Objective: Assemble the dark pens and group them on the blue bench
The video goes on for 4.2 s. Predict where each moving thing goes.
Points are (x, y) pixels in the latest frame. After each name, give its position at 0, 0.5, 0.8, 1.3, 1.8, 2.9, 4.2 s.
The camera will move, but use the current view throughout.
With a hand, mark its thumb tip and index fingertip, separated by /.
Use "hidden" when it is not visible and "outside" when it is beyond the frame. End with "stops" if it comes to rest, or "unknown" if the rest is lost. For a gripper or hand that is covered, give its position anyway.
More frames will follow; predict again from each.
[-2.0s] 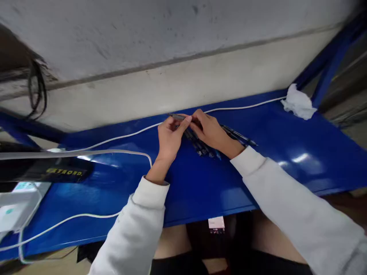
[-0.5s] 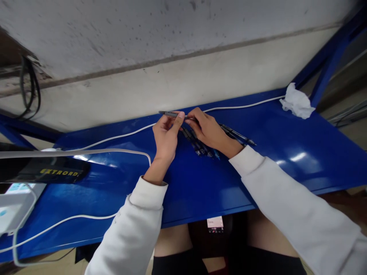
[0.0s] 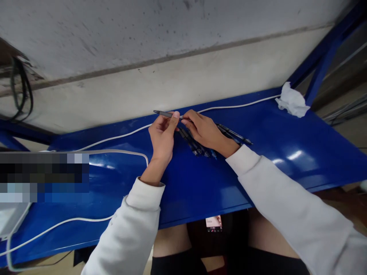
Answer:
left hand: (180, 112)/(178, 116) (179, 112)/(178, 115) (177, 111)/(177, 116) (177, 111)/(177, 116) (176, 111)/(178, 116) (173, 110)/(177, 115) (172, 109)/(177, 116)

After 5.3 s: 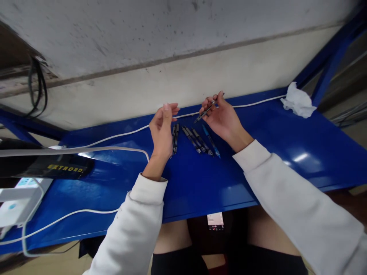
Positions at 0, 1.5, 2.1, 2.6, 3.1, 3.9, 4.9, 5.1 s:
dark pen with gray grip: (209, 108) (254, 120) (235, 136) stops
dark pen with gray grip: (174, 140) (174, 140) (176, 145) (174, 143) (167, 129) (181, 120) stops
left hand: (167, 104)/(179, 107) (175, 136)/(176, 132) (176, 139)/(176, 134) (177, 135)/(176, 132) (168, 124)/(167, 123) (165, 106)/(177, 109) (165, 108)/(171, 110) (172, 111)/(171, 115)
right hand: (215, 80)/(213, 102) (252, 123)/(244, 121) (236, 138)/(248, 145) (234, 139)/(250, 149) (235, 127)/(245, 143) (181, 121)/(179, 119) (180, 122)/(182, 126) (181, 122)/(183, 126)

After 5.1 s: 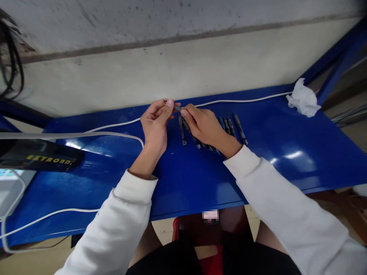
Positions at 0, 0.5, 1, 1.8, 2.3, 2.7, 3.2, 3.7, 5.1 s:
dark pen with gray grip: (181, 110) (180, 109) (180, 109) (180, 110) (179, 108) (165, 105) stops
left hand: (174, 100)/(172, 105) (174, 99)/(167, 112) (173, 98)/(168, 111) (172, 97)/(167, 111) (177, 100)/(170, 111) (151, 91)/(152, 112) (133, 88)/(143, 101) (144, 89)/(152, 99) (147, 92)/(155, 97)

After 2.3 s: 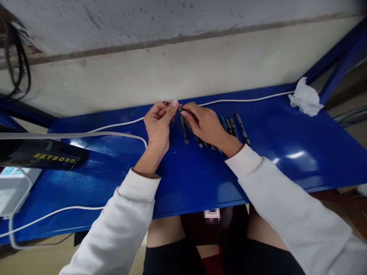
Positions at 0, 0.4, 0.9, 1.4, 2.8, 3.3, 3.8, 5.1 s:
dark pen with gray grip: (181, 107) (168, 105) (168, 103) (166, 105) (168, 105) (177, 107) (148, 103) (177, 108)
left hand: (179, 99)/(172, 110) (153, 91)/(154, 111) (136, 88)/(146, 101) (147, 89)/(155, 98) (150, 92)/(157, 97) (177, 101)/(170, 100) (147, 100)/(144, 102) (186, 108)/(178, 102)
right hand: (182, 114)/(182, 114) (183, 113)/(183, 113) (185, 112)/(185, 114) (184, 114)/(183, 116) (184, 113)/(183, 115) (183, 114)/(183, 114) (189, 106)/(187, 109) (180, 116)/(184, 111)

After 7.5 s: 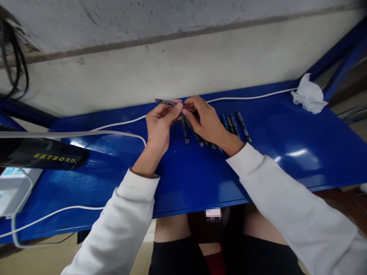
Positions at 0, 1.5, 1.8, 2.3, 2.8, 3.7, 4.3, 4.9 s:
dark pen with gray grip: (175, 105) (175, 105) (174, 105) (174, 105) (174, 104) (212, 100) (218, 110) (218, 102)
dark pen with gray grip: (185, 129) (185, 129) (185, 129) (185, 129) (185, 129) (185, 129) (185, 129) (179, 121)
left hand: (184, 103)/(180, 103) (183, 103)/(180, 103) (184, 103)/(180, 104) (181, 102)/(180, 105) (175, 98)/(178, 109) (165, 93)/(175, 99) (184, 121)/(185, 119) (181, 126)/(181, 117)
right hand: (183, 112)/(184, 112) (183, 113)/(184, 111) (185, 111)/(183, 115) (183, 112)/(186, 117) (180, 108)/(187, 121) (221, 67)/(214, 92) (236, 78)/(230, 101) (245, 63)/(230, 97)

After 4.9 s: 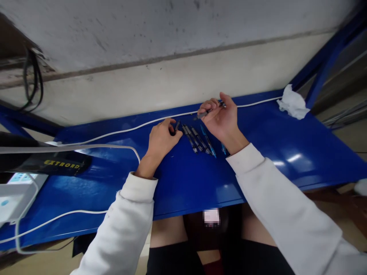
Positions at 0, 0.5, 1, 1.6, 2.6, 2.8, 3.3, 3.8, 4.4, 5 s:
dark pen with gray grip: (210, 111) (280, 130) (250, 139) (245, 135) stops
dark pen with gray grip: (176, 128) (174, 128) (185, 128) (183, 133) (169, 113) (173, 117) (173, 118) (172, 119) (168, 121) (169, 118)
left hand: (178, 132)/(178, 125) (177, 123)/(175, 113) (188, 128)/(186, 115) (196, 129)/(198, 124) (171, 112)/(173, 116) (167, 110)/(171, 108) (162, 107)/(171, 108) (167, 107)/(172, 110) (168, 106)/(170, 113) (169, 107)/(173, 108)
right hand: (229, 80)/(220, 106) (325, 112)/(284, 121) (242, 139)/(240, 133) (234, 138)/(233, 130) (178, 119)/(178, 122) (177, 120)/(179, 125) (176, 121)/(179, 127) (178, 120)/(178, 127) (177, 121)/(179, 130) (177, 121)/(180, 124)

